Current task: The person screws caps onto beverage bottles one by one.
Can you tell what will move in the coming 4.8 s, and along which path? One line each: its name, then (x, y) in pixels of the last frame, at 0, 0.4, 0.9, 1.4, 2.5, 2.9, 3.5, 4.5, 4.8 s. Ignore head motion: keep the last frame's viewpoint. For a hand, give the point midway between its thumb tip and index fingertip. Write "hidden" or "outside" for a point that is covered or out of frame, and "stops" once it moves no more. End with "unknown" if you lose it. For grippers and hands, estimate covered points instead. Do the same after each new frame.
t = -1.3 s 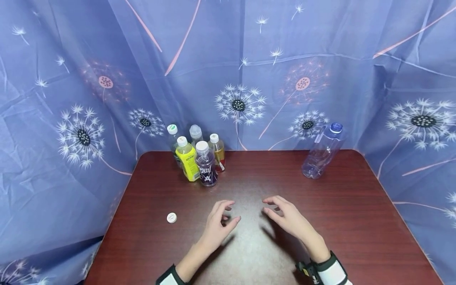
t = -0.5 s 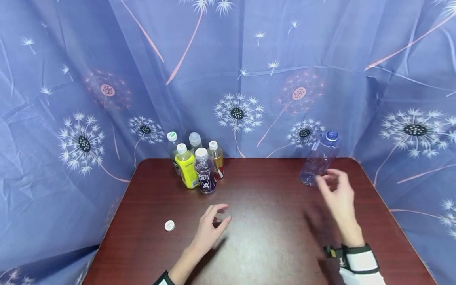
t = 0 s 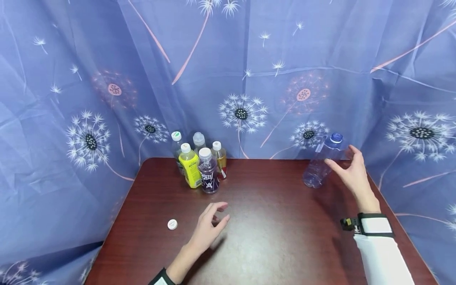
tall clear bluish plastic bottle: (323, 161) (324, 162) (323, 162) (317, 170) (288, 185) (272, 185) (254, 186) stops
white bottle cap: (172, 224) (172, 224) (172, 224) (172, 224) (172, 224) (172, 224) (172, 224) (186, 215) (217, 190)
left hand: (231, 211) (233, 219) (229, 216) (228, 214) (222, 203) (219, 203) (216, 209) (191, 216) (221, 191)
right hand: (343, 152) (334, 150) (329, 157) (324, 164) (291, 180) (274, 180) (255, 180) stops

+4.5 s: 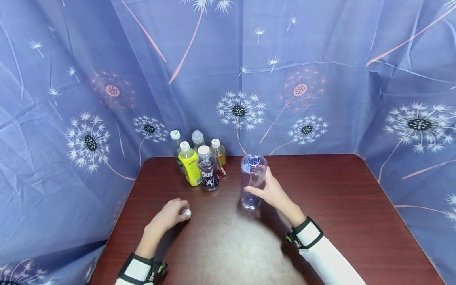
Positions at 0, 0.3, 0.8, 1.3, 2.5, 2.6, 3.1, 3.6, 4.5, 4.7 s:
white bottle cap: (187, 213) (216, 187) (251, 156) stops
left hand: (192, 214) (221, 188) (253, 157) (258, 159) stops

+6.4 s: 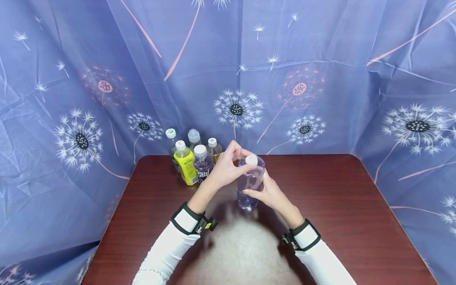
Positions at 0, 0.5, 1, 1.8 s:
tall clear bluish plastic bottle: (250, 184) (250, 184) (250, 184) (241, 172)
white bottle cap: (252, 160) (251, 160) (251, 160) (241, 148)
left hand: (248, 162) (249, 162) (249, 162) (229, 193)
right hand: (250, 178) (250, 178) (251, 178) (242, 169)

